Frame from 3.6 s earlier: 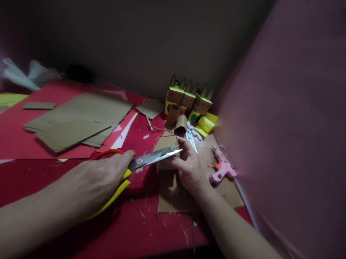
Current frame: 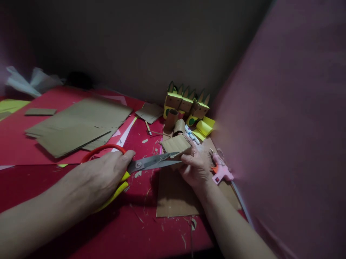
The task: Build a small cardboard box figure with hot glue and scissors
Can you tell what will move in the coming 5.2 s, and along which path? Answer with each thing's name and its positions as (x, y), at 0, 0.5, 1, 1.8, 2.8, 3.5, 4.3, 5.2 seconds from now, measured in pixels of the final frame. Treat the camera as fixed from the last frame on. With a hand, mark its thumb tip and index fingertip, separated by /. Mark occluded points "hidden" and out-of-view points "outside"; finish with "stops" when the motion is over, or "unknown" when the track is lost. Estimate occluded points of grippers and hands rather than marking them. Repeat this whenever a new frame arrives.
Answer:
small cardboard box: (176, 150) (176, 150) (175, 150) (176, 149) (173, 153) (171, 154) (171, 154) (168, 155)
left hand: (123, 169)/(130, 157) (124, 173)/(135, 157) (119, 171)/(130, 168) (117, 170)/(124, 172) (127, 169)/(128, 173) (125, 170)/(126, 176) (124, 171)/(129, 171) (118, 173)/(130, 161)
right hand: (180, 157)/(183, 137) (178, 160)/(181, 137) (176, 157)/(183, 138) (175, 153)/(186, 138) (174, 157)/(181, 140) (173, 158)/(180, 141) (173, 159)/(180, 141) (179, 149)/(177, 140)

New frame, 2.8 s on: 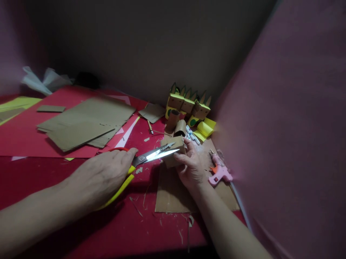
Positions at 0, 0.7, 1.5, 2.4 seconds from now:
left hand: (129, 164)/(130, 169) (127, 165)/(128, 172) (126, 166)/(131, 168) (121, 168)/(132, 158)
right hand: (174, 155)/(182, 139) (173, 156)/(180, 140) (173, 157)/(181, 140) (179, 148)/(178, 139)

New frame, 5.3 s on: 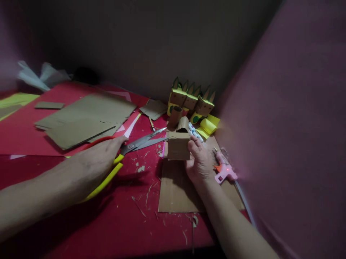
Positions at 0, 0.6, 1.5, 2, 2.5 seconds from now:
scissors with red and yellow handles: hidden (130, 154) (126, 156) (114, 139) (109, 134)
small cardboard box: (178, 146) (184, 154) (178, 158) stops
right hand: (188, 141)/(190, 136) (194, 151)/(197, 134) (168, 146)/(179, 129) (153, 181)/(149, 184) outside

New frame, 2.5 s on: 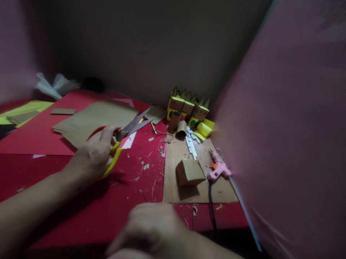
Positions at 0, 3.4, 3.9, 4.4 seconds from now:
scissors with red and yellow handles: (119, 136) hidden (147, 156) (146, 154)
small cardboard box: (190, 173) (178, 152) (178, 150) (179, 149)
right hand: outside (176, 154)/(177, 140) (176, 154)/(179, 139) (180, 151)/(181, 138)

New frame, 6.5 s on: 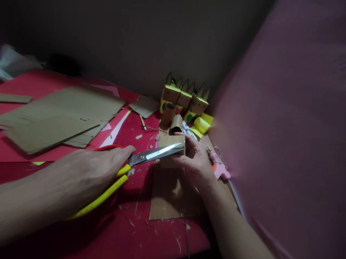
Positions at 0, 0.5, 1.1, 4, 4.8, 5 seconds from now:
scissors with red and yellow handles: (131, 161) (130, 162) (132, 162) (132, 158) (131, 154) (135, 159)
small cardboard box: (172, 151) (170, 154) (170, 153) (177, 147) stops
left hand: (124, 163)/(128, 164) (123, 164)/(125, 167) (126, 167)/(129, 160) (128, 163)/(137, 153) (128, 162)/(137, 152) (132, 165)/(139, 158)

